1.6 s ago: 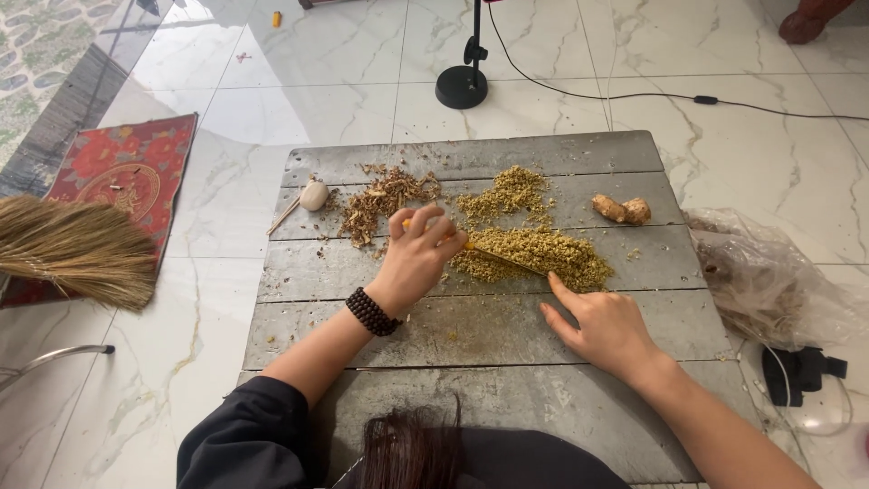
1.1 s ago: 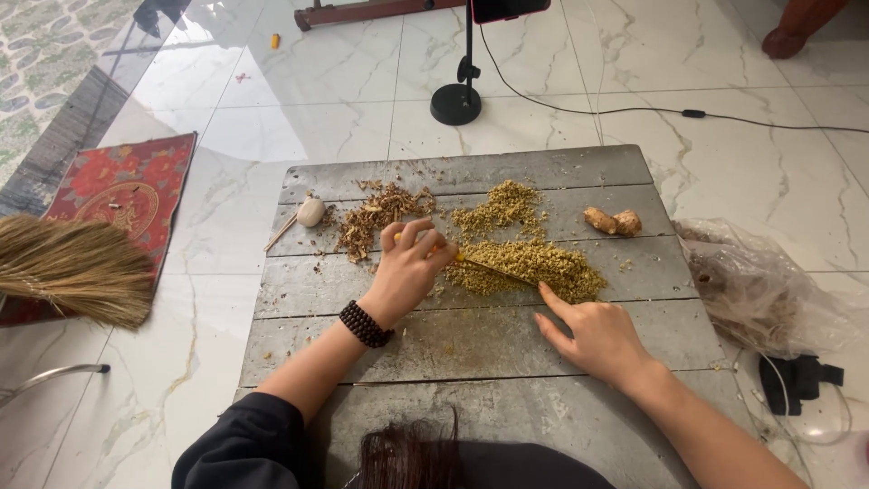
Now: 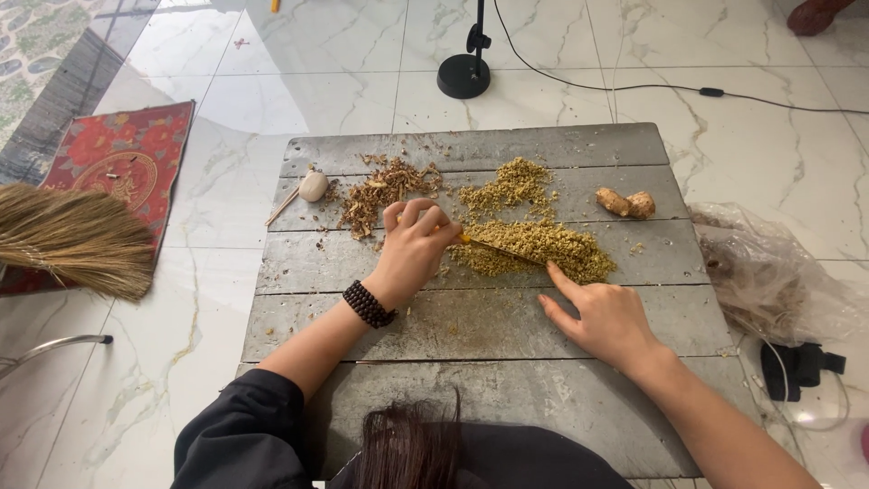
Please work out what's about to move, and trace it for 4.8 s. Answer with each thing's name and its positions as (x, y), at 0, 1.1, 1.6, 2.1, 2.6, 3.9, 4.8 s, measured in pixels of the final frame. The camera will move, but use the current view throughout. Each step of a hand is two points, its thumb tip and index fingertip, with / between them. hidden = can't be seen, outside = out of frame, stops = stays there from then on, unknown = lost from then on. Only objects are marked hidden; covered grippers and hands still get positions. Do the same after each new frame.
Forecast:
knife with yellow handle: (475, 242) (478, 247) (487, 227) (477, 240) (475, 251) stops
left hand: (460, 237)/(456, 237) (460, 243)/(455, 239) (474, 215)/(469, 213) (462, 234)/(454, 229) (455, 246)/(452, 244) (460, 256)/(465, 247) (463, 256)/(464, 252)

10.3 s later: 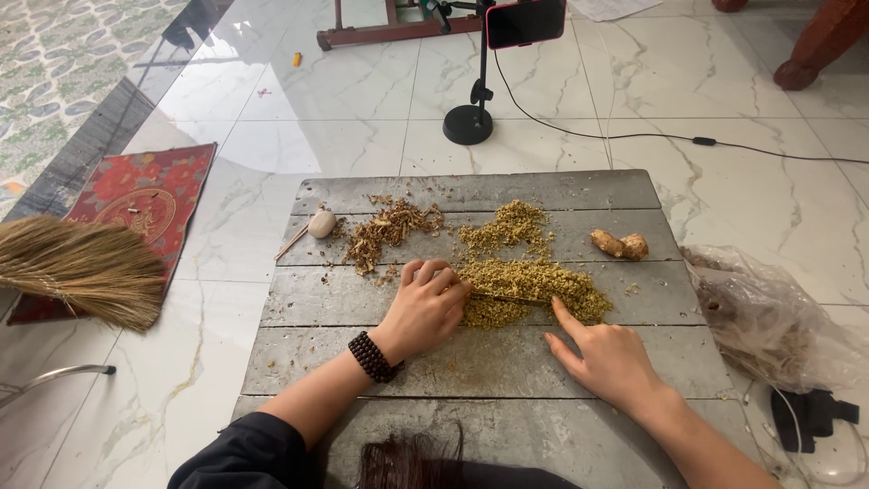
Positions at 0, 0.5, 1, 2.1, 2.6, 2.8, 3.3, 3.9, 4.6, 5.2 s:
knife with yellow handle: (482, 295) (488, 292) (521, 266) (534, 250) (527, 272) (517, 279) (521, 287) stops
left hand: (462, 306)/(471, 289) (466, 291)/(474, 288) (506, 262)/(506, 255) (521, 244)/(521, 242) (502, 268)/(509, 270) (487, 274)/(499, 276) (489, 282)/(504, 285) (502, 281)/(506, 282) (498, 289)/(502, 289) (502, 286)/(508, 284)
right hand: (551, 344)/(553, 302) (556, 341)/(558, 307) (581, 321)/(591, 294) (593, 296)/(601, 275) (592, 300)/(591, 289) (588, 308)/(583, 295) (590, 322)/(586, 307) (584, 322)/(586, 307) (583, 324)/(587, 314) (589, 321)/(592, 315)

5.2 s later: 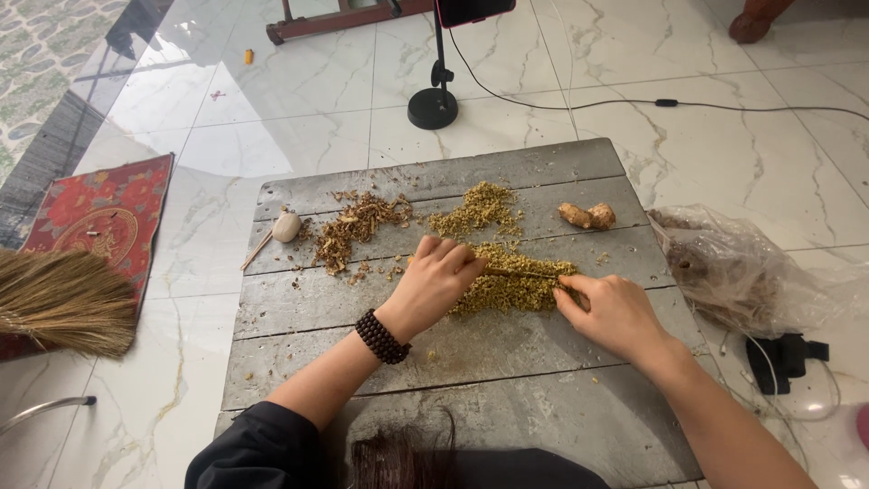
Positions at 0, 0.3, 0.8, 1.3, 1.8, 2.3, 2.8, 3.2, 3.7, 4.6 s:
knife with yellow handle: (493, 272) (491, 272) (490, 265) (492, 262) (498, 268) (496, 255) (499, 255) (497, 266) (503, 260) (503, 259)
left hand: (472, 270)/(477, 268) (462, 272)/(470, 271) (453, 259)/(459, 257) (454, 257)/(464, 257) (457, 263)/(466, 263) (457, 246)/(465, 245) (458, 252)/(467, 250) (456, 262)/(465, 260) (465, 250)/(473, 250) (466, 252)/(475, 251)
right hand: (559, 296)/(564, 289) (561, 294)/(564, 288) (564, 295)/(566, 285) (565, 294)/(566, 284) (568, 290)/(571, 284) (564, 295)/(567, 286) (567, 292)/(570, 285) (568, 290)/(571, 281) (568, 288)/(574, 283) (574, 287)/(579, 281)

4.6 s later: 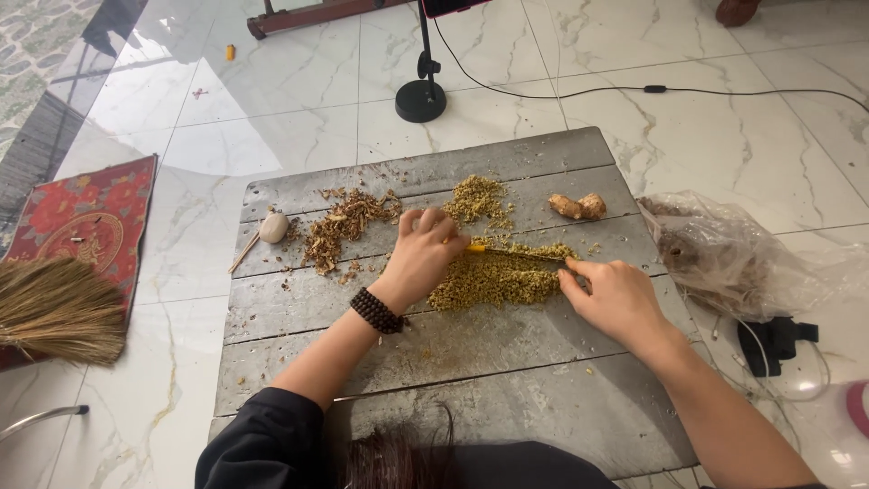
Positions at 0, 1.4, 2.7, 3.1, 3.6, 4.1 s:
knife with yellow handle: (493, 251) (491, 255) (472, 252) (471, 247) stops
left hand: (455, 246)/(464, 244) (449, 247)/(463, 245) (432, 247)/(442, 247) (432, 244)/(439, 243) (433, 237)/(442, 237) (433, 235)/(442, 236)
right hand: (564, 277)/(570, 270) (557, 286)/(566, 269) (544, 299)/(549, 262) (542, 301)/(545, 258) (536, 305)/(546, 256) (534, 304)/(547, 252)

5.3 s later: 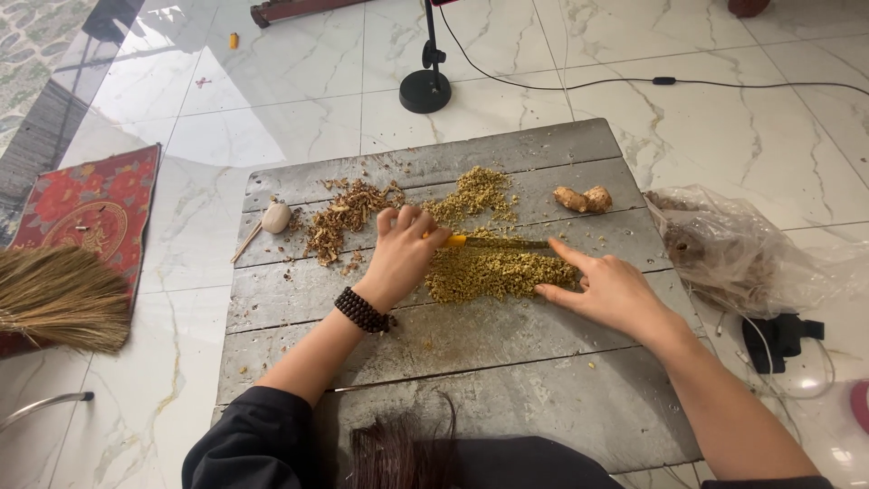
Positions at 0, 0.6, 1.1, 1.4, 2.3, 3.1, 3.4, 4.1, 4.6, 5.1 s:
knife with yellow handle: (477, 240) (478, 235) (478, 235) (478, 240) (474, 225) (471, 244) (431, 230) (392, 261) (436, 268) (462, 266)
left hand: (439, 235)/(447, 235) (443, 232)/(449, 231) (443, 232)/(446, 232) (444, 239)/(447, 238) (441, 220)/(444, 218) (429, 242)/(438, 240) (400, 239)/(400, 237) (360, 280)/(367, 280) (402, 293)/(411, 285) (421, 291)/(437, 274)
right hand: (539, 291)/(556, 242) (539, 293)/(555, 248) (539, 290)/(558, 245) (538, 290)/(558, 242) (533, 278)/(552, 238) (533, 289)/(551, 243) (547, 275)/(556, 232) (552, 277)/(554, 242) stops

